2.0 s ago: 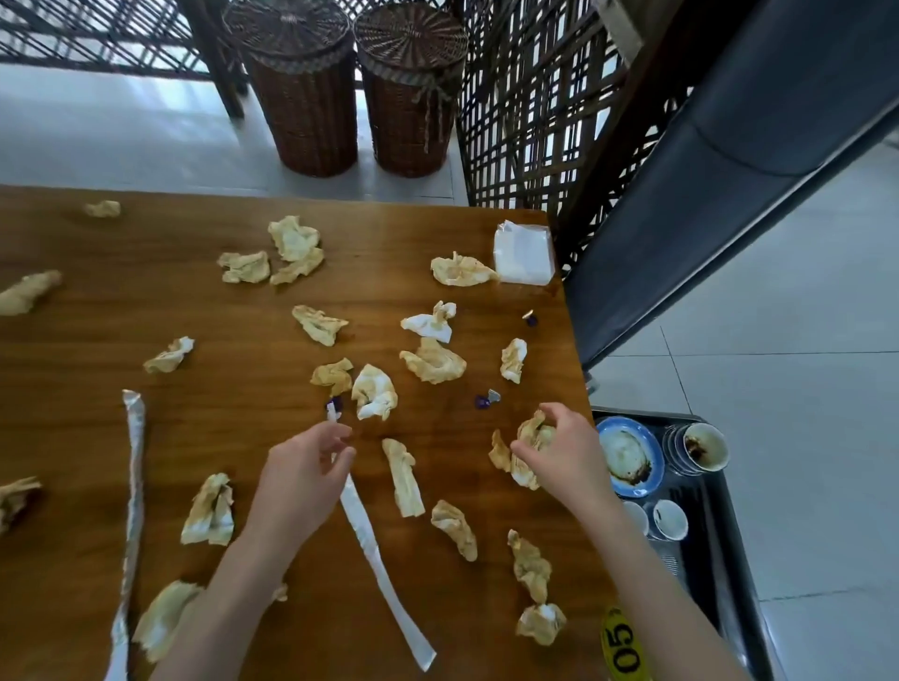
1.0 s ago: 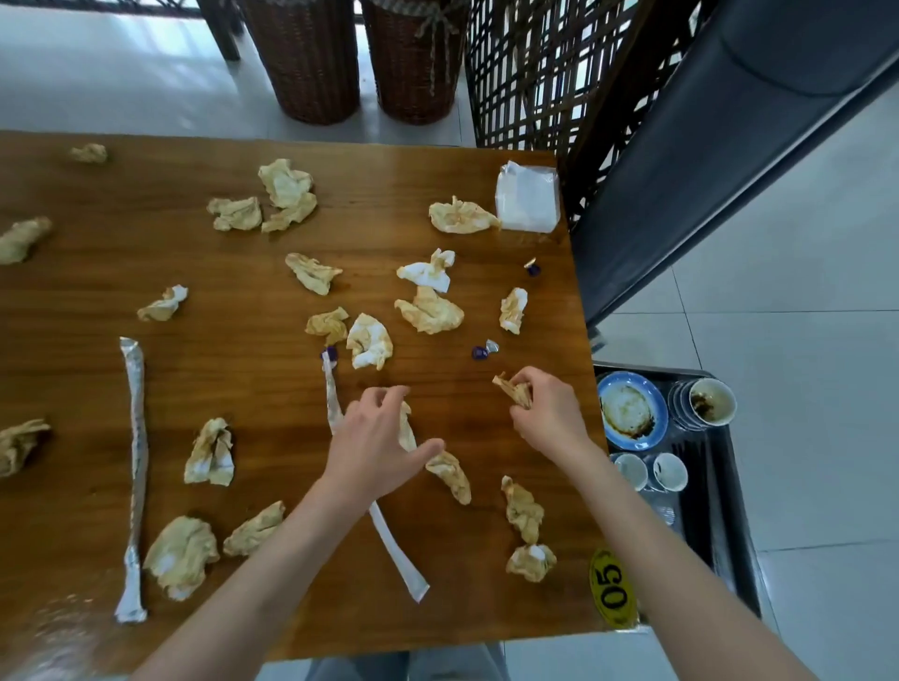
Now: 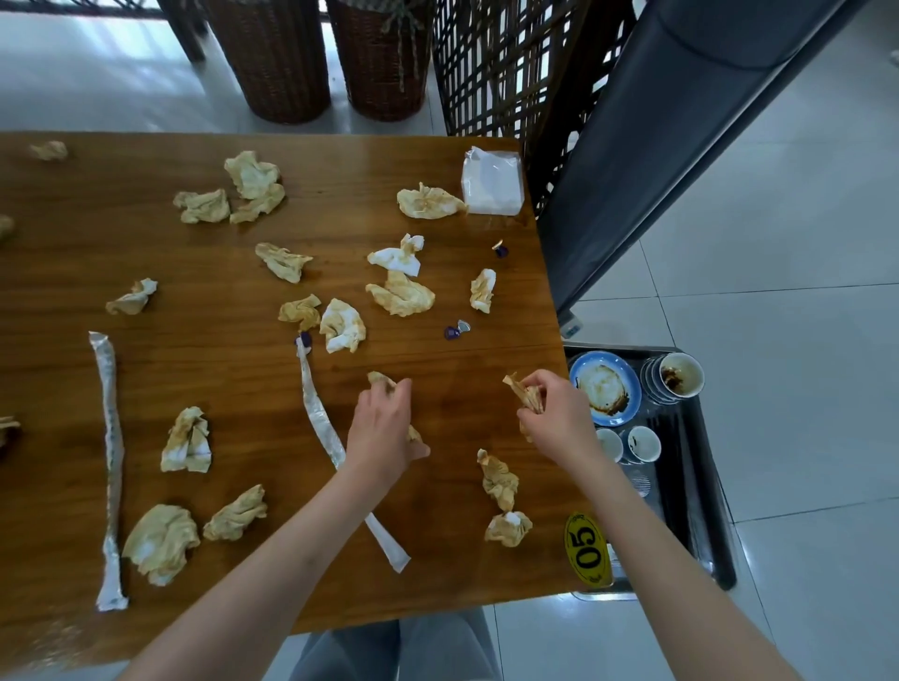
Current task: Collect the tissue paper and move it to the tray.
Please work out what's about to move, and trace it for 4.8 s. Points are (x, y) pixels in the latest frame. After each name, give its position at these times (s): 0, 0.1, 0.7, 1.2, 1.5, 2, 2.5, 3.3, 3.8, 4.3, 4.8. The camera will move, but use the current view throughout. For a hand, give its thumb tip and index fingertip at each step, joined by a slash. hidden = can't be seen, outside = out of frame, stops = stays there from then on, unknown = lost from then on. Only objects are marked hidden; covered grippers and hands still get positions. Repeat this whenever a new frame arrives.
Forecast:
crumpled stained tissue wad: (525, 395) (524, 397) (434, 372) (357, 393) (326, 409) (238, 478) (254, 493) (328, 466) (337, 441) (319, 422) (332, 325)
crumpled stained tissue wad: (393, 403) (396, 414) (252, 418) (211, 427) (217, 425) (166, 451) (174, 505) (177, 500) (146, 457) (127, 348) (175, 321)
long white paper wrapper: (334, 449) (334, 449) (334, 449) (334, 449) (334, 449) (334, 449) (334, 449) (314, 417) (317, 401) (305, 386) (322, 297)
long white paper wrapper: (112, 470) (112, 470) (112, 470) (112, 470) (112, 470) (112, 470) (112, 470) (112, 470) (138, 393) (143, 307) (210, 303)
left hand: (428, 443)/(406, 374) (419, 436)/(409, 379) (268, 418)/(263, 404) (215, 437)/(200, 407) (186, 440)/(200, 402) (139, 471)/(152, 437) (154, 518)/(160, 478) (163, 501)/(150, 498) (123, 455)/(119, 431) (104, 362)/(108, 329) (157, 326)/(153, 289)
right hand: (517, 409)/(516, 384) (514, 410)/(513, 385) (429, 387)/(422, 359) (348, 411)/(347, 381) (318, 426)/(320, 397) (235, 491)/(233, 462) (245, 509)/(248, 499) (316, 473)/(336, 445) (326, 449)/(351, 424) (312, 431)/(330, 398) (330, 325)/(346, 298)

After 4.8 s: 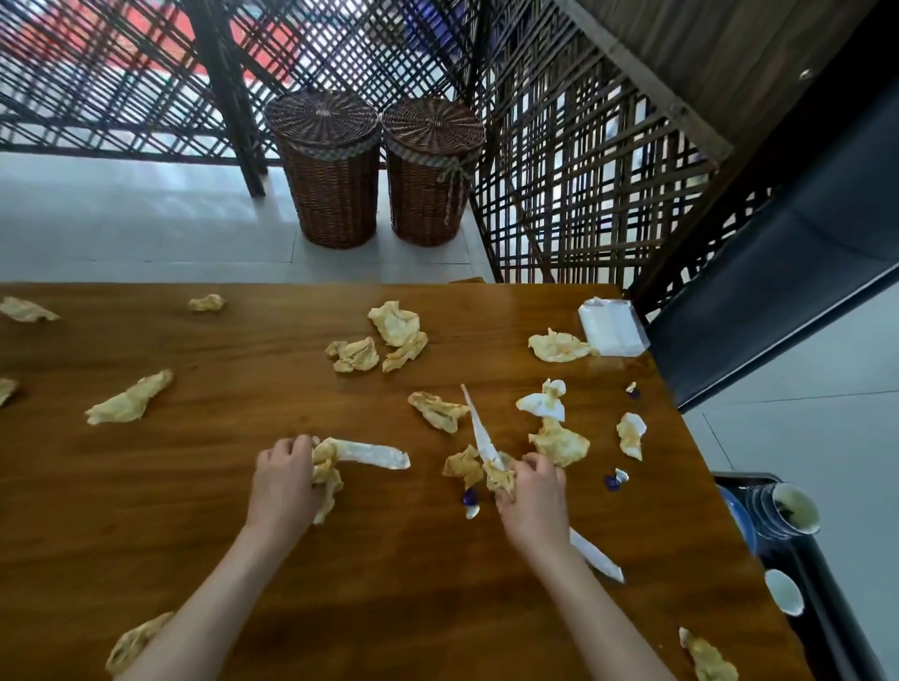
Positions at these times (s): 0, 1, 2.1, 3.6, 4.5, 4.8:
crumpled stained tissue wad: (500, 477) (558, 433) (549, 446) (303, 659) (128, 663) (213, 676)
crumpled stained tissue wad: (326, 473) (449, 411) (490, 482) outside outside outside
long white paper wrapper: (486, 447) (544, 395) (517, 422) (304, 591) (102, 621) (223, 610)
long white paper wrapper: (365, 454) (484, 403) (537, 466) outside outside outside
left hand: (313, 481)/(311, 441) (448, 416)/(443, 381) (496, 485)/(489, 468) outside outside outside
right hand: (501, 479)/(510, 448) (561, 432)/(558, 424) (546, 452)/(554, 437) (298, 660)/(303, 660) (147, 666)/(139, 636) (218, 668)/(214, 661)

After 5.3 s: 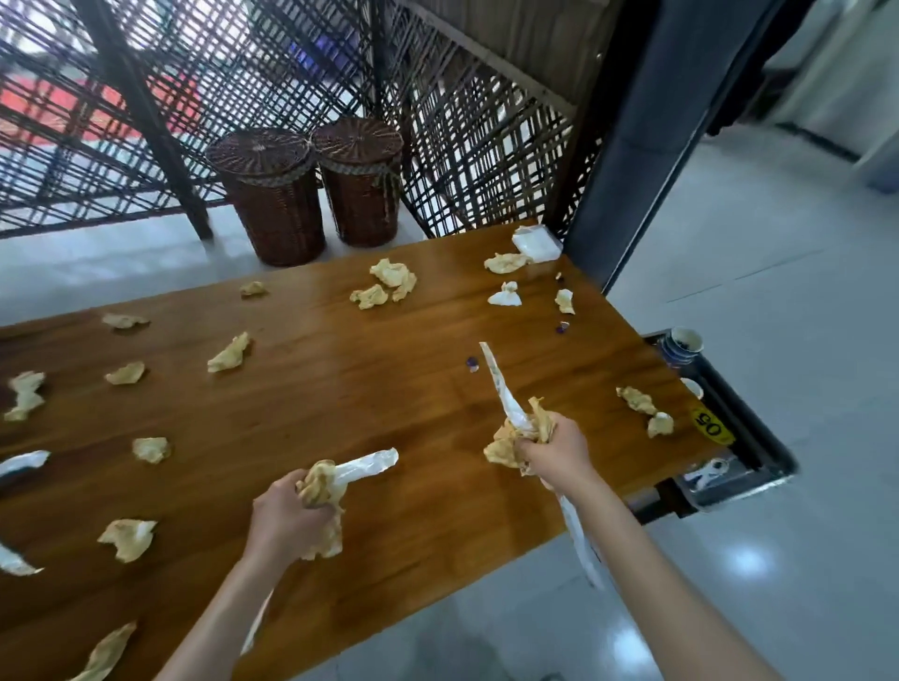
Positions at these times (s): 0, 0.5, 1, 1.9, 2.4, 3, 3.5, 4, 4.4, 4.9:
crumpled stained tissue wad: (517, 438) (688, 414) (807, 402) (774, 388) (722, 406) (695, 397) (700, 396) (702, 396) (708, 393) (709, 391)
crumpled stained tissue wad: (322, 501) (517, 443) (664, 408) (732, 370) (694, 399) (680, 408) (680, 410) (686, 413) (702, 411) (739, 402)
long white paper wrapper: (508, 400) (704, 375) (830, 364) (783, 357) (732, 383) (720, 403) (723, 404) (724, 402) (729, 398) (714, 365)
long white paper wrapper: (362, 466) (552, 402) (689, 367) (750, 334) (705, 365) (689, 374) (689, 376) (696, 378) (713, 376) (750, 372)
left hand: (335, 504)/(326, 483) (536, 442)/(510, 411) (687, 399)/(651, 384) (751, 363)/(739, 349) (710, 390)/(692, 380) (696, 400)/(680, 389) (696, 401)/(679, 391) (704, 403)/(683, 393) (719, 401)/(699, 391) (753, 395)/(737, 387)
right hand: (515, 440)/(517, 432) (706, 413)/(709, 408) (824, 396)/(831, 398) (787, 379)/(789, 375) (732, 398)/(736, 399) (698, 391)/(704, 387) (705, 384)/(711, 376) (718, 385)/(717, 369) (730, 381)/(725, 365) (772, 371)/(763, 358)

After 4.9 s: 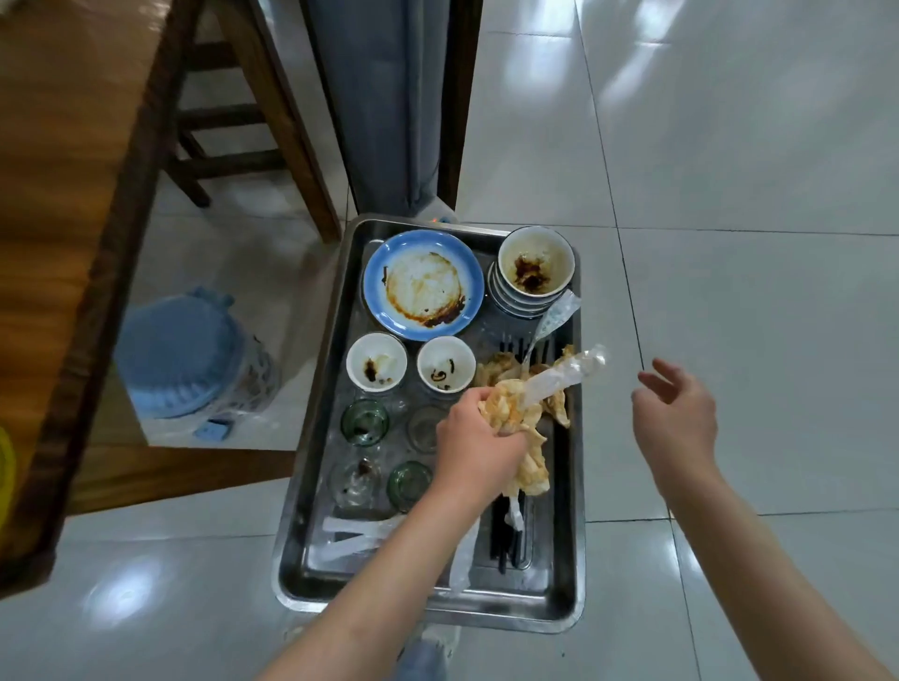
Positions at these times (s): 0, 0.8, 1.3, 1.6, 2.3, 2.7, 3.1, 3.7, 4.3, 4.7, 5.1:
crumpled stained tissue wad: (515, 428) (510, 444) (510, 465) (513, 463) (492, 467) (492, 467) (492, 467) (492, 467) (492, 467) hidden hidden
long white paper wrapper: (560, 375) (547, 410) (529, 418) (525, 421) stops
left hand: (532, 430)/(511, 396) (529, 436)/(474, 390) (522, 439)/(493, 380) (521, 435)/(499, 375) (90, 439)/outside unknown
right hand: (641, 393)/(651, 357) (634, 382)/(641, 343) (628, 386)/(637, 343) (636, 384)/(644, 339) (591, 321)/(593, 160) unknown

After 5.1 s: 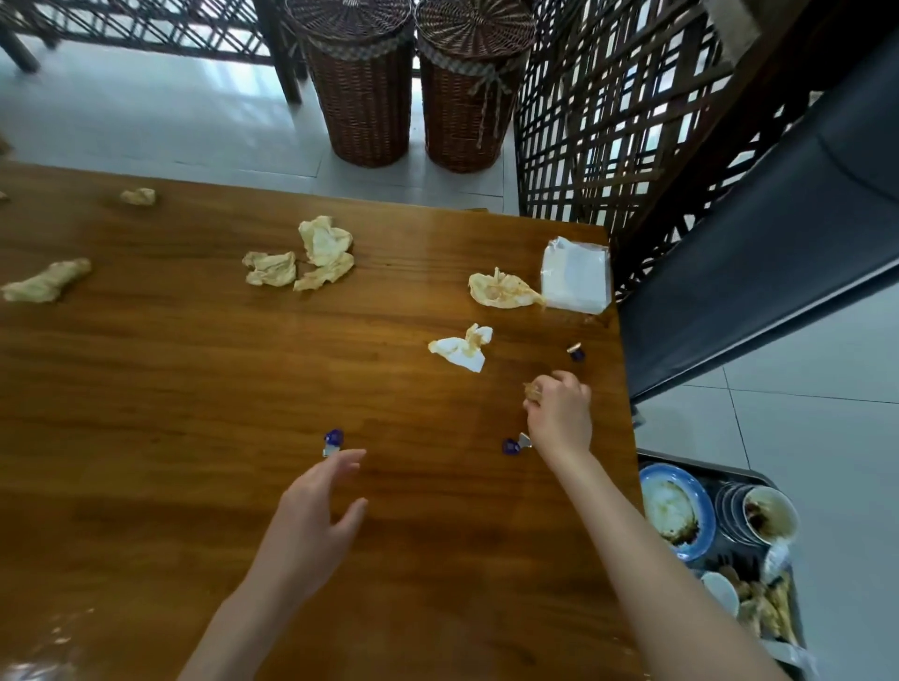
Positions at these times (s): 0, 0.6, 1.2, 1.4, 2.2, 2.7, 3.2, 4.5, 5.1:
crumpled stained tissue wad: (534, 392) (574, 358) (567, 359) (577, 356) (575, 340) (545, 308) (488, 292) (438, 308) (395, 324)
white stained tissue wad: (462, 348) (462, 348) (462, 348) (462, 348) (477, 341) (472, 354) (420, 359) (331, 296) (295, 315)
small purple wrapper: (333, 441) (332, 436) (443, 441) (493, 438) (472, 353) (457, 348) (406, 349) hidden hidden
left hand: (368, 495)/(361, 440) (333, 449)/(329, 419) (454, 444)/(460, 422) (502, 444)/(507, 407) (487, 353)/(482, 346) (473, 350)/(472, 342) (413, 347)/(422, 330) (321, 284)/(320, 265) (283, 309)/(288, 285)
right hand: (530, 395)/(534, 379) (566, 356)/(569, 342) (565, 361)/(567, 335) (572, 360)/(568, 339) (563, 340)/(562, 319) (534, 307)/(533, 284) (495, 289)/(494, 258) (433, 302)/(437, 290) (387, 321)/(392, 304)

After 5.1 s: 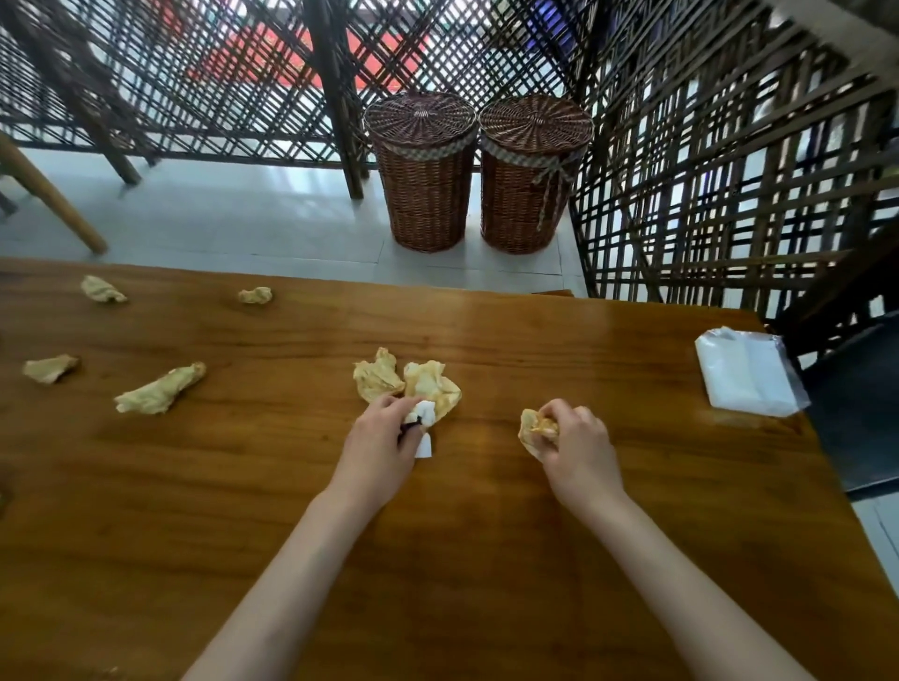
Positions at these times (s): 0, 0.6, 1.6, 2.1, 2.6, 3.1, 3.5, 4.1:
crumpled stained tissue wad: (538, 431) (520, 462) (496, 460) (405, 451) (290, 443) (242, 430) (248, 332) (247, 308)
white stained tissue wad: (421, 421) (442, 403) (380, 399) (260, 381) (188, 381) (169, 385) (148, 353) (114, 340)
left hand: (419, 418)/(421, 389) (439, 402)/(440, 389) (374, 393)/(370, 364) (256, 378)/(225, 335) (181, 384)/(173, 363) (159, 394)/(156, 366) (143, 361)/(136, 329) (112, 346)/(104, 315)
right hand: (534, 429)/(537, 408) (516, 458)/(523, 438) (489, 458)/(498, 439) (399, 452)/(406, 431) (285, 443)/(293, 424) (236, 428)/(249, 410) (241, 332)/(263, 315) (248, 304)/(254, 295)

